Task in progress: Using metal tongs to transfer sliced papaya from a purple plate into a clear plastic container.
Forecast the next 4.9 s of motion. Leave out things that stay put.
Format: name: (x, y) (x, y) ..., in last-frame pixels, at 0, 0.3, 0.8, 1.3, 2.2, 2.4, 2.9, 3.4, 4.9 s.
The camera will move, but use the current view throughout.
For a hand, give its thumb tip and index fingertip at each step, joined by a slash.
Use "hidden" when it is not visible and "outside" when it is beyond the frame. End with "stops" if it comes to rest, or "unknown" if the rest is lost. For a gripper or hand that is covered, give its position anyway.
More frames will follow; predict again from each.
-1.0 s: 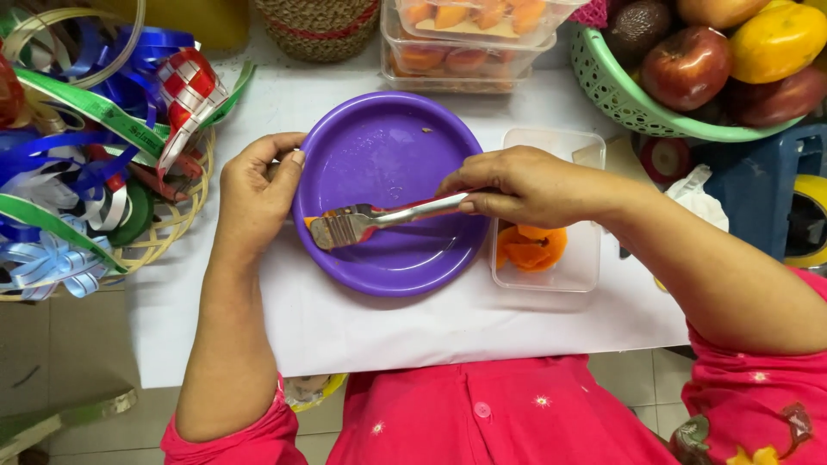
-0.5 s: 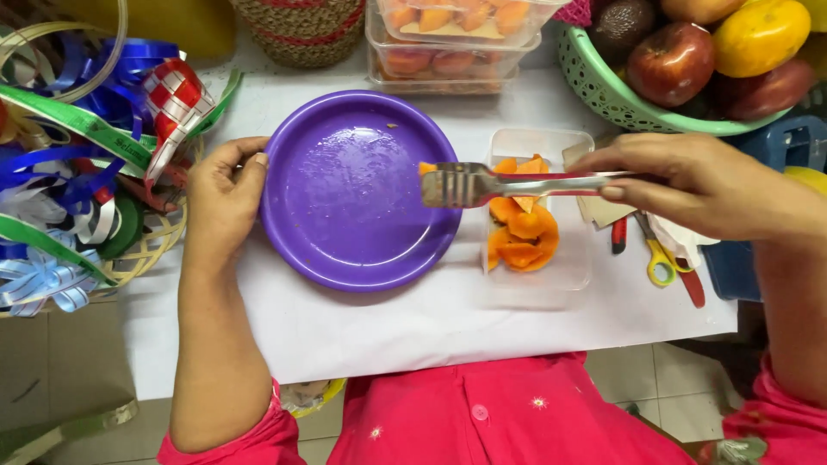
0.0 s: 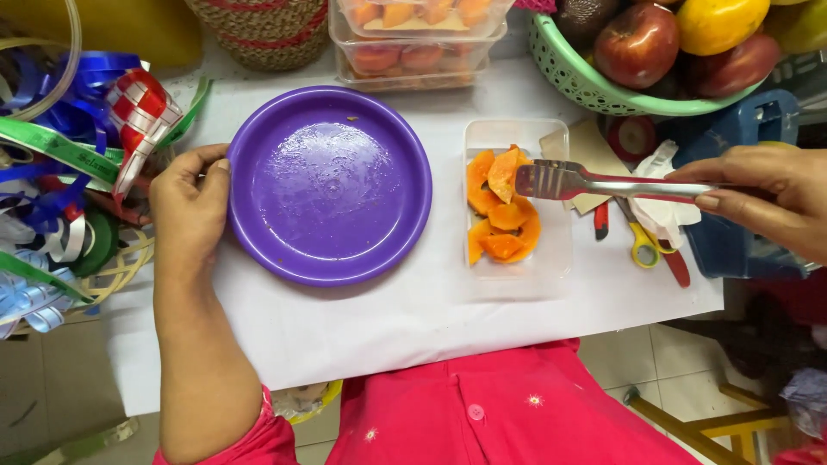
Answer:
metal tongs with red trim: (620, 186) (619, 184) (602, 179) (599, 174) (598, 180) (597, 181) (597, 179) (581, 181) (600, 178)
orange papaya slice: (505, 174) (504, 175) (501, 176) (498, 178) (497, 179) (496, 179) stops
right hand: (702, 197)/(670, 176) (688, 197)/(671, 176) (665, 185)/(642, 166) (667, 183)/(636, 156) (671, 181)/(641, 167) (668, 189)/(643, 169) (663, 190)/(633, 163) (647, 187)/(625, 170) (653, 194)/(639, 161)

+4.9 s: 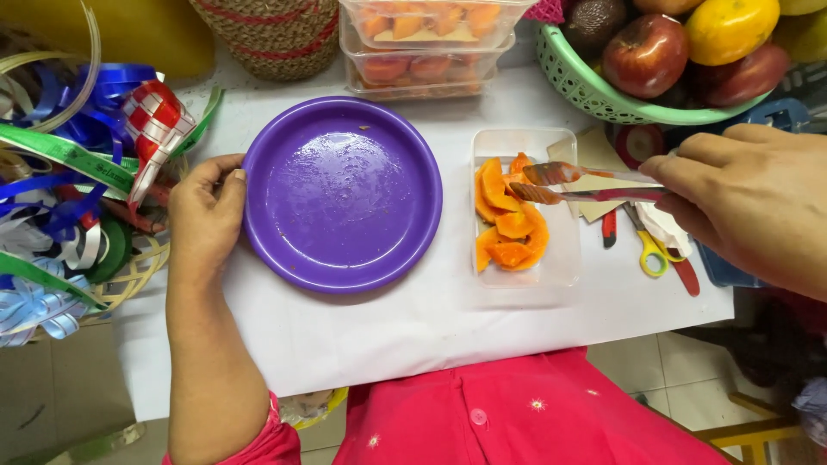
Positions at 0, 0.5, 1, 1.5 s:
metal tongs with red trim: (607, 186) (603, 182) (603, 181) (505, 205)
right hand: (661, 201)/(647, 169) (653, 192)/(646, 168) (646, 198)/(644, 167) (571, 240)/(550, 193)

